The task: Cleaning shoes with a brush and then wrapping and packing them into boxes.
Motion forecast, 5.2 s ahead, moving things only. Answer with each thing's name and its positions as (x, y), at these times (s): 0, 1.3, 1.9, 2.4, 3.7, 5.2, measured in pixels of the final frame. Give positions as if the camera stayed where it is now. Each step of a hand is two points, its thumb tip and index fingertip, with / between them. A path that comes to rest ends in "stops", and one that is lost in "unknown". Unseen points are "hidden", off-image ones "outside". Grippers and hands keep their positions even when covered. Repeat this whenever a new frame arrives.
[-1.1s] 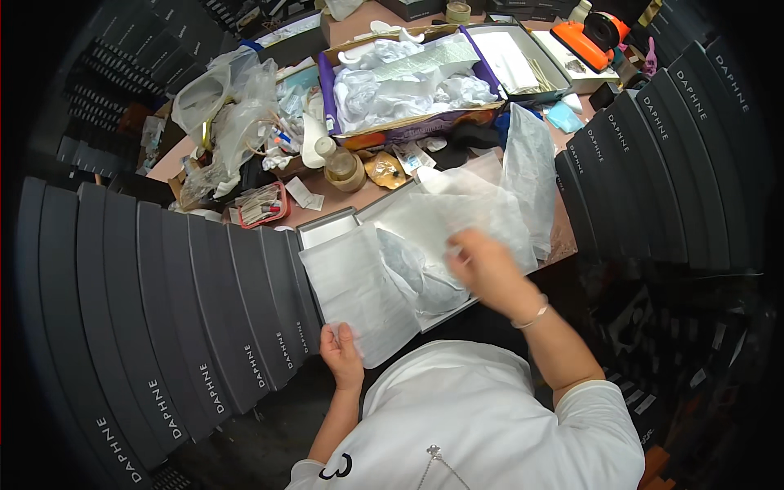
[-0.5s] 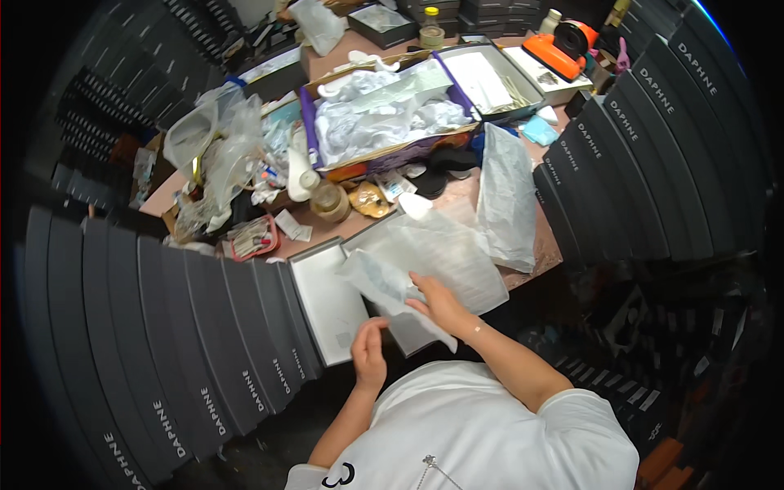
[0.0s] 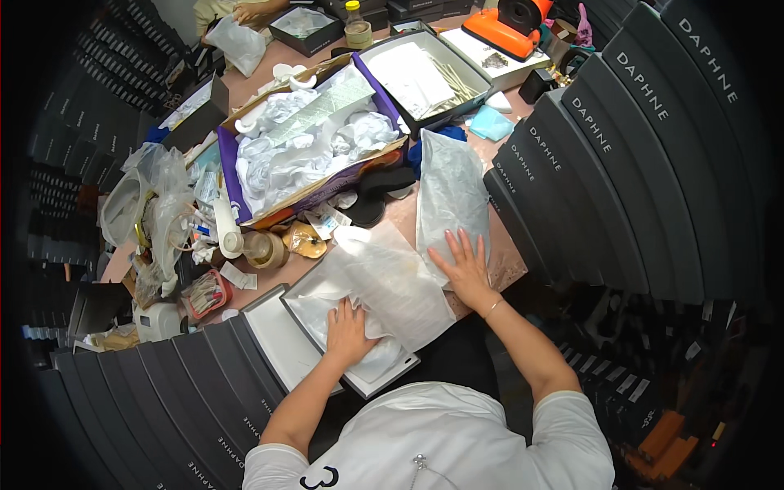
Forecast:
shoe in white fabric bag: (451, 202) (335, 340) (341, 317) (341, 315) (289, 338) (289, 338)
white tissue paper sheet: (333, 306) (283, 336) (283, 336) (283, 336) hidden hidden
small desiccant packet: (327, 220) (327, 220) (327, 220) (346, 234) (350, 243) (298, 315)
thin beige cloth: (343, 200) (343, 200) (343, 200) (330, 222) (326, 235) (281, 324)
left hand: (379, 334)/(360, 306) (328, 323)/(323, 307) (393, 328)/(372, 318) (394, 327)/(379, 318) (328, 315)/(315, 302) (300, 312)/(306, 298)
right hand: (455, 269)/(437, 250) (375, 377)/(357, 336) (330, 237)/(336, 210) (345, 234)/(345, 215) (358, 240)/(355, 233) (314, 306)/(301, 299)

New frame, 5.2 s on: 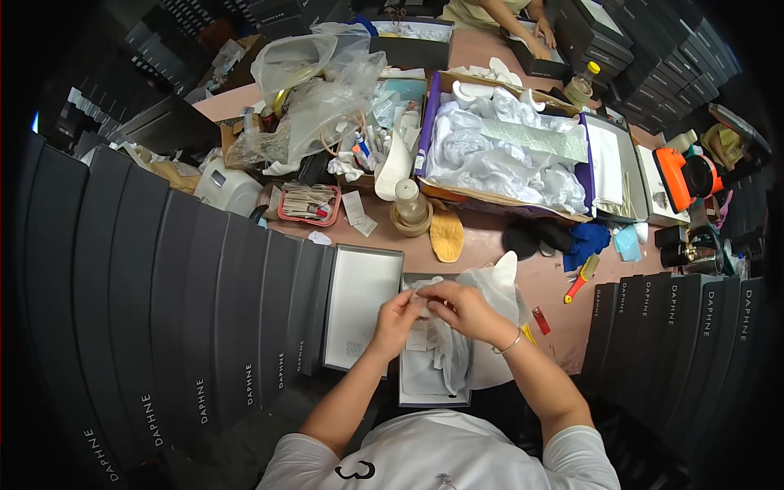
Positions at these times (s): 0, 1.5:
dark shoebox lid with white inside: (361, 306) (452, 334)
thin beige cloth: (423, 306) (362, 271)
left hand: (417, 296)/(425, 285) (399, 400)/(405, 397)
right hand: (442, 303)/(435, 288) (499, 347)/(500, 315)

